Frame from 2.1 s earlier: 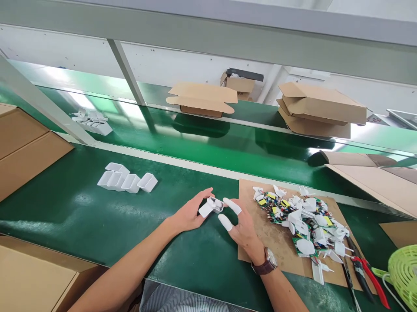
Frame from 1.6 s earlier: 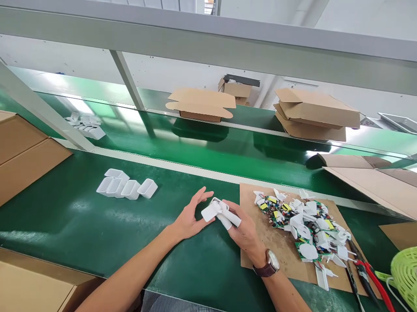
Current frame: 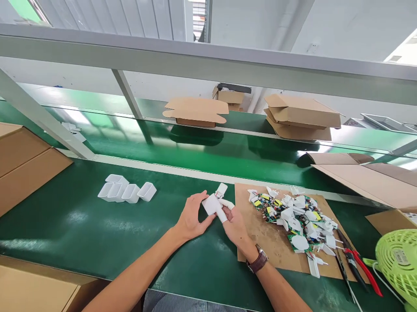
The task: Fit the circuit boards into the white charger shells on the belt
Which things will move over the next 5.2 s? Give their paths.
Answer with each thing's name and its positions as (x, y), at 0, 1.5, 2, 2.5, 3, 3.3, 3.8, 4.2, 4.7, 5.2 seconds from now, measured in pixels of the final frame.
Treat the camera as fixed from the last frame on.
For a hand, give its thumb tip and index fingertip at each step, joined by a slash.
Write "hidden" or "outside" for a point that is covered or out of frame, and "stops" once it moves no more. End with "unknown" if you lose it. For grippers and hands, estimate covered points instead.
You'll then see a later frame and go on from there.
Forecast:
white charger with plug cap: (212, 205) (217, 187) stops
white charger shell: (147, 192) (193, 201) (197, 207) (197, 206) (198, 209) (199, 207) (200, 208) stops
circuit board with white plug cap: hidden (234, 220) (218, 218) (211, 209) (216, 208) (210, 207) stops
left hand: (211, 214)/(207, 194) (198, 204)/(195, 201) (198, 215)/(199, 197) (195, 215)/(197, 190) (200, 220)/(201, 199) (200, 214)/(203, 194) (200, 214)/(204, 197) (202, 215)/(205, 198) stops
right hand: (218, 209)/(213, 200) (241, 212)/(243, 214) (223, 225)/(218, 208) (218, 216)/(211, 200) (225, 215)/(217, 200) (220, 216)/(215, 199) stops

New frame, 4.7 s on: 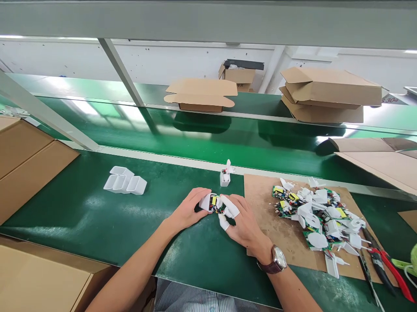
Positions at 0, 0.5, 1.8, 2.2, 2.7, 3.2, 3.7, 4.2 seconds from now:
white charger shell: (207, 202) (207, 204) (207, 204) (207, 203) (209, 205) (206, 201) (215, 203) (214, 202)
left hand: (209, 209)/(212, 191) (210, 210)/(213, 192) (210, 209)/(213, 192) (211, 210)/(213, 193) (213, 212)/(215, 193) (206, 205)/(208, 187) (207, 206)/(197, 178) (203, 197)/(208, 197)
right hand: (225, 212)/(219, 193) (226, 212)/(220, 193) (226, 213)/(220, 196) (226, 212)/(220, 195) (223, 212)/(217, 194) (223, 209)/(216, 198) (220, 211)/(212, 200) (218, 210)/(211, 201)

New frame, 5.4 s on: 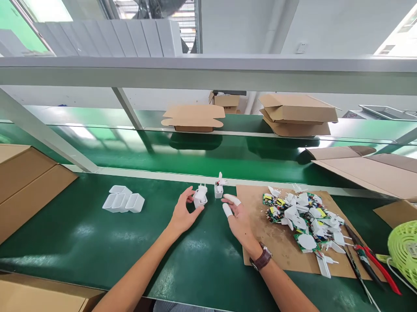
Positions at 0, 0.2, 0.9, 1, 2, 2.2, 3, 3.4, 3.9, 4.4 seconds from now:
white charger shell: (200, 198) (206, 191) (213, 190) stops
white charger shell: (136, 203) (136, 203) (135, 200) (135, 199) (172, 179) (193, 199) (195, 204) stops
bunch of white charger shells: (117, 199) (117, 199) (121, 194) (121, 193) (168, 197) (159, 196) stops
left hand: (200, 205)/(193, 188) (207, 197)/(201, 180) (142, 196)/(120, 188) (142, 197)/(124, 189) (174, 178)/(171, 177) (192, 197)/(191, 194) (197, 211)/(194, 194) stops
right hand: (223, 204)/(223, 194) (223, 202)/(226, 185) (223, 208)/(223, 197) (224, 208)/(224, 197) (225, 210)/(221, 198) (227, 210)/(222, 198) (292, 210)/(284, 208) (301, 212)/(293, 212) (295, 223)/(287, 220) (283, 217)/(276, 216)

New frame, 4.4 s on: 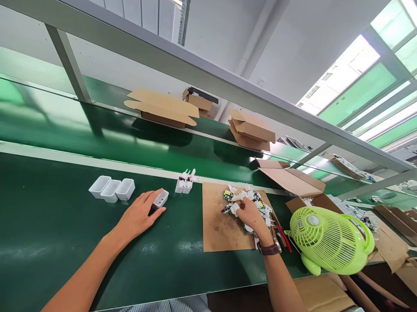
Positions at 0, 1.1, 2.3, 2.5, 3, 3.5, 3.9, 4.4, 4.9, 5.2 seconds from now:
white charger shell: (160, 198) (161, 199) (162, 204) (161, 204) (161, 206) (166, 204) (169, 205) stops
circuit board with white plug cap: hidden hidden (180, 215) (179, 211) (178, 211) (181, 205) stops
left hand: (162, 206)/(162, 190) (164, 207)/(163, 191) (166, 213)/(166, 193) (165, 212)/(165, 195) (167, 215)/(164, 198) (166, 211)/(166, 190) (167, 210)/(172, 189) (170, 211)/(174, 191) stops
right hand: (237, 209)/(232, 208) (249, 204)/(244, 193) (177, 213)/(179, 204) (180, 218)/(180, 199) (186, 219)/(181, 202) (187, 212)/(188, 196) stops

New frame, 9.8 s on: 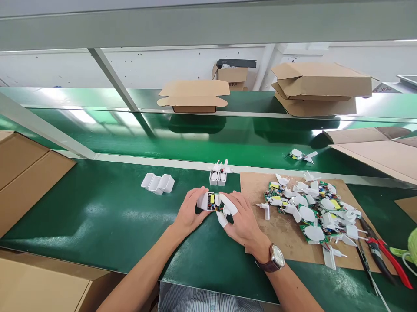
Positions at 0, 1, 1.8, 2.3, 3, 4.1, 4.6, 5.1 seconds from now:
white charger shell: (203, 201) (203, 202) (210, 205) (211, 206) (209, 206) (210, 204) (208, 205) (210, 211)
circuit board with white plug cap: (296, 154) (296, 154) (296, 154) (256, 154) (256, 194) (260, 191) stops
left hand: (210, 206)/(205, 187) (209, 207)/(205, 189) (212, 212)/(210, 191) (211, 210)/(209, 189) (202, 204)/(202, 193) (201, 203)/(200, 191) (201, 204)/(200, 192) (217, 221)/(202, 197)
right hand: (224, 209)/(219, 191) (224, 210)/(218, 195) (219, 213)/(215, 196) (258, 158)/(258, 155) (254, 203)/(246, 196) (213, 212)/(205, 203) (213, 212)/(206, 201) (214, 205)/(204, 204)

